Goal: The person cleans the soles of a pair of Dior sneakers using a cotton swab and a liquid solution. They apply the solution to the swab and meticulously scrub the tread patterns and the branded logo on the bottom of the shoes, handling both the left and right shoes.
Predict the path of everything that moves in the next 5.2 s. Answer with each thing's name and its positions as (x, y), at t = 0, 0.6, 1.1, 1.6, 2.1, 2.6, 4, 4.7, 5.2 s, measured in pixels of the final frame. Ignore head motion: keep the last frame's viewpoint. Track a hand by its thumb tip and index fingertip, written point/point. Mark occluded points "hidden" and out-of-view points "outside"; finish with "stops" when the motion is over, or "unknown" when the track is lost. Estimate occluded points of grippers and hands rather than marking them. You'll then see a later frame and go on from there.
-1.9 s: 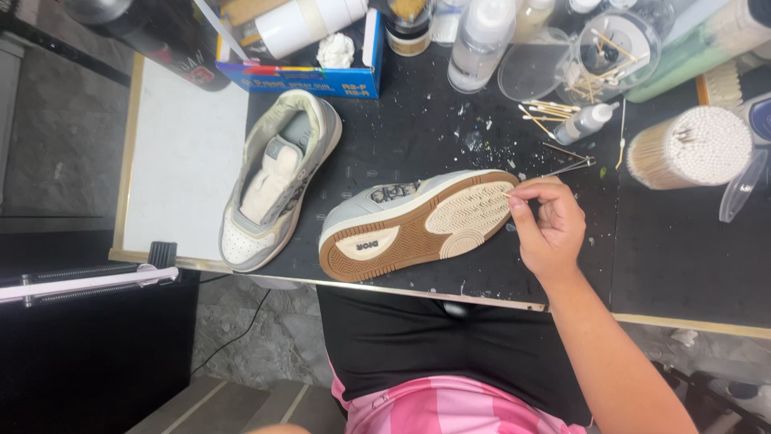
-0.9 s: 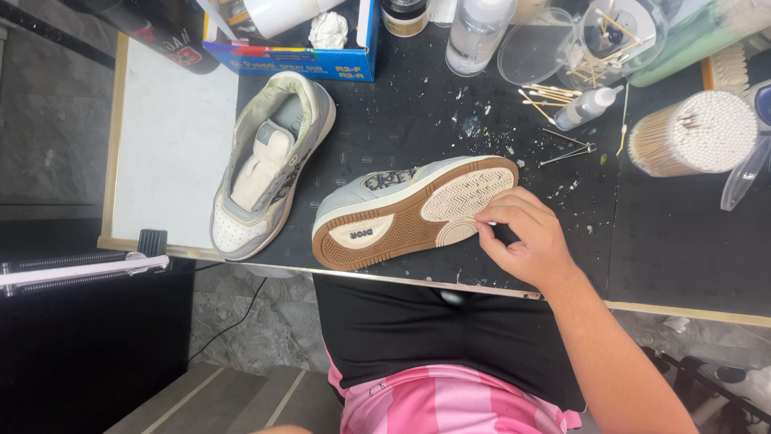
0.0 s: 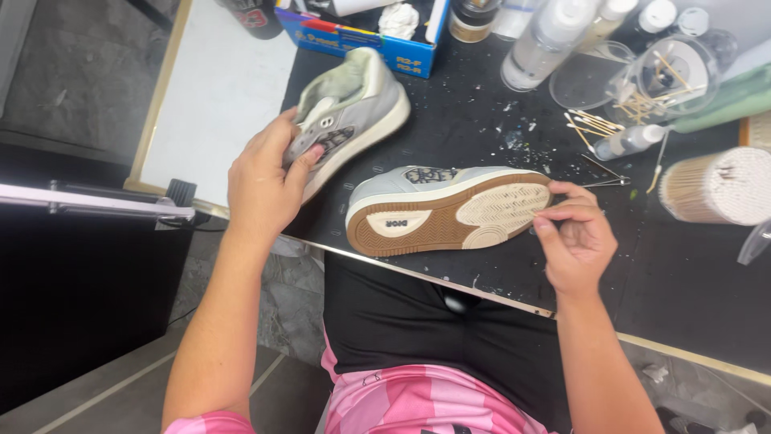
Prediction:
grey Dior sneaker with brown sole: (337, 127) (434, 118) (447, 119) (443, 118) (444, 115) (442, 116) (454, 114) stops
wooden cotton swab: (535, 216) (543, 216) (542, 213) (543, 214) (543, 214) (543, 215) (430, 145) (426, 152) (440, 146)
left hand: (320, 152)/(300, 130) (425, 74)/(419, 64) (430, 79)/(431, 77) (422, 78)/(429, 88) (420, 75)/(427, 89) (420, 77)/(428, 92) (379, 96)/(376, 92) (382, 100)/(379, 96) (340, 89)/(377, 103)
right hand: (536, 217)/(551, 212) (547, 221)/(563, 212) (546, 218)/(560, 210) (546, 220)/(559, 212) (544, 221)/(557, 212) (545, 222)/(558, 213) (439, 152)/(439, 142) (438, 152)/(440, 144) (442, 151)/(452, 131)

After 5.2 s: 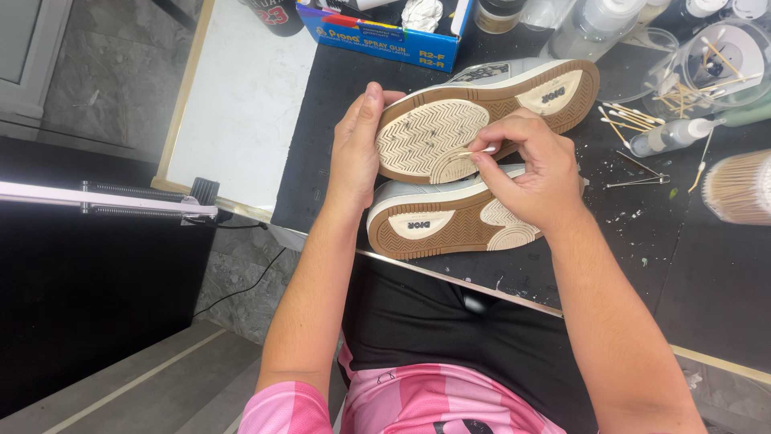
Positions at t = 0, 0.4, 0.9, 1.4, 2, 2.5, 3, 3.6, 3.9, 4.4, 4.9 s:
wooden cotton swab: (472, 151) (431, 150) hidden hidden hidden hidden hidden hidden hidden (385, 144) (553, 132)
left hand: (368, 90)/(405, 103) (354, 92)/(408, 103) (339, 92)/(406, 104) (342, 94)/(407, 106) (332, 98)/(406, 106) (329, 100)/(406, 106) (328, 102)/(406, 107) (327, 106)/(408, 106) (329, 107)/(410, 107) (324, 112)/(406, 106) (383, 108)/(393, 109)
right hand: (474, 155)/(486, 136) (437, 152)/(447, 144) (407, 157)/(382, 147) (399, 147)/(366, 135) (388, 158)/(360, 140) (402, 154)/(371, 143) (393, 157)/(380, 146) (389, 145)/(380, 130) (387, 151)/(368, 144) (394, 137)/(392, 130) (559, 134)/(581, 125)

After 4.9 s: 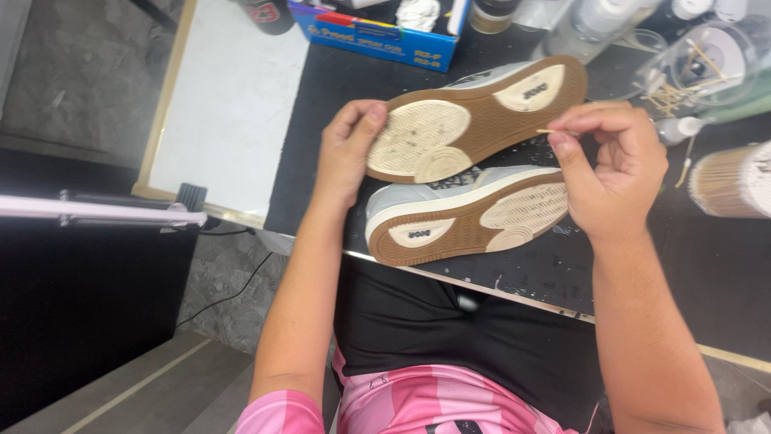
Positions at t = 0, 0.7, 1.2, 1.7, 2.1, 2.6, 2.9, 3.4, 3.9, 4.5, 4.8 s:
wooden cotton swab: (549, 131) (574, 174) (575, 176) (571, 128) (542, 101) (536, 111) (538, 117) (573, 97) (566, 112) (569, 112) (565, 119)
left hand: (378, 109)/(387, 109) (358, 100)/(373, 101) (363, 102)/(375, 102) (371, 102)/(381, 93) (462, 110)/(459, 75) (497, 145)/(501, 90) (498, 147)/(502, 92) stops
right hand: (555, 134)/(577, 125) (580, 178)/(603, 177) (580, 179)/(599, 181) (573, 131)/(594, 127) (541, 98)/(554, 104) (534, 109)/(546, 86) (531, 108)/(540, 93) (574, 98)/(602, 98) (559, 109)/(582, 91) (561, 109)/(570, 88) (559, 109)/(568, 106)

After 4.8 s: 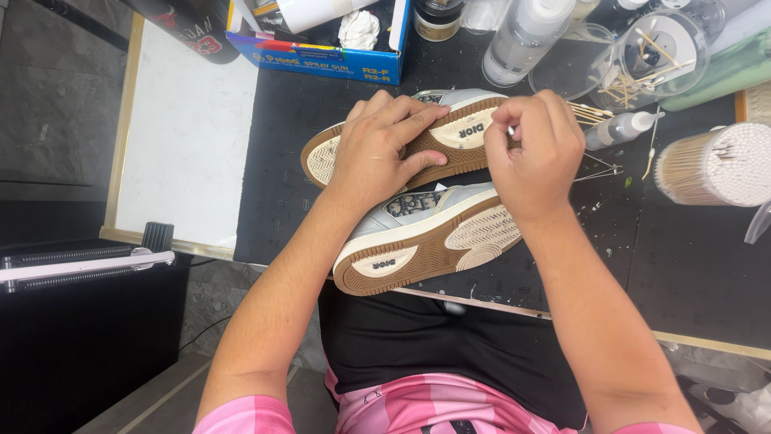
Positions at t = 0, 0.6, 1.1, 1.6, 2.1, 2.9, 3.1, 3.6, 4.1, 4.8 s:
wooden cotton swab: (508, 130) (536, 137) (537, 132) hidden hidden hidden hidden (528, 126) (528, 127) (541, 148)
left hand: (448, 165)/(447, 109) (449, 162)/(448, 109) (451, 160)/(451, 107) (451, 161)/(451, 106) (452, 163)/(453, 107) (453, 164)/(452, 109) (452, 164)/(453, 109) (451, 165)/(451, 110) (452, 165)/(453, 110) (363, 118)/(380, 99)
right hand: (503, 119)/(507, 118) (537, 141)/(559, 134) (535, 133)/(559, 106) (531, 134)/(508, 103) (535, 134)/(501, 101) (528, 132)/(505, 105) (537, 133)/(500, 109) (526, 124)/(512, 89) (524, 130)/(513, 103) (548, 148)/(557, 143)

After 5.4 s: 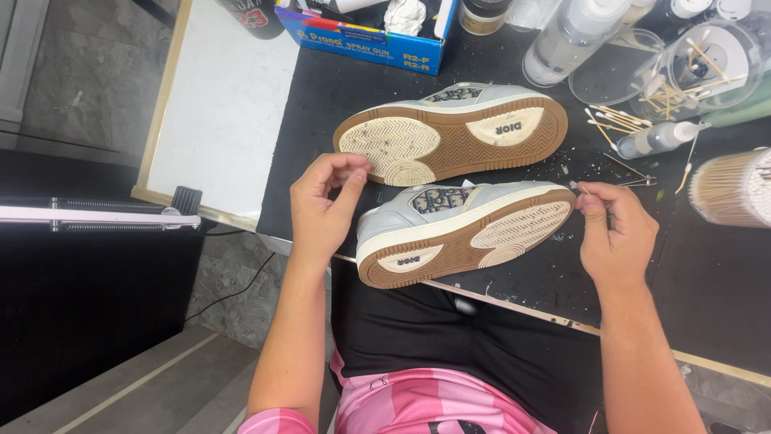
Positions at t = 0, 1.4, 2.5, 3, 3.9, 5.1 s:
wooden cotton swab: (579, 197) (577, 197) (578, 274) (571, 285) hidden hidden
small clear dropper bottle: (657, 140) (657, 140) (657, 140) (673, 146) (718, 262) (722, 248)
left hand: (362, 171)/(362, 157) (444, 162)/(444, 131) (577, 284)/(589, 282) (563, 291)/(571, 283) (669, 133)/(656, 135) (659, 139)/(658, 125)
right hand: (586, 191)/(584, 187) (579, 200)/(583, 192) (614, 277)/(635, 262) (619, 145)/(679, 120) (645, 247)/(720, 237) (663, 248)/(712, 235)

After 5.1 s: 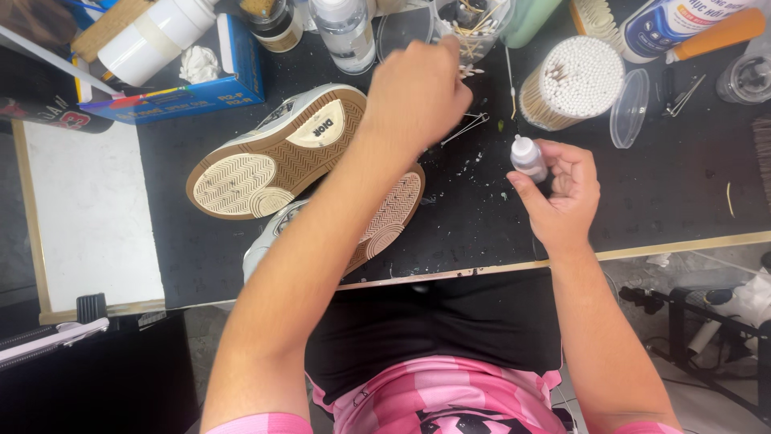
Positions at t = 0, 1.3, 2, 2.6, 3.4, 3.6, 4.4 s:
small clear dropper bottle: (529, 159) (525, 193) (525, 190) (480, 76) (487, 70) stops
wooden cotton swab: hidden (471, 187) (472, 187) (475, 186) (464, 191) (435, 186) (336, 125)
left hand: (454, 84)/(447, 74) (474, 198)/(452, 206) (475, 199)/(454, 209) (479, 199)/(458, 209) (467, 204)/(449, 219) (431, 202)/(410, 221) (240, 184)/(199, 154)
right hand: (511, 174)/(542, 146) (520, 204)/(530, 177) (519, 203)/(531, 175) (480, 101)/(510, 60) (505, 171)/(522, 156) (456, 200)/(462, 180) (344, 136)/(342, 128)

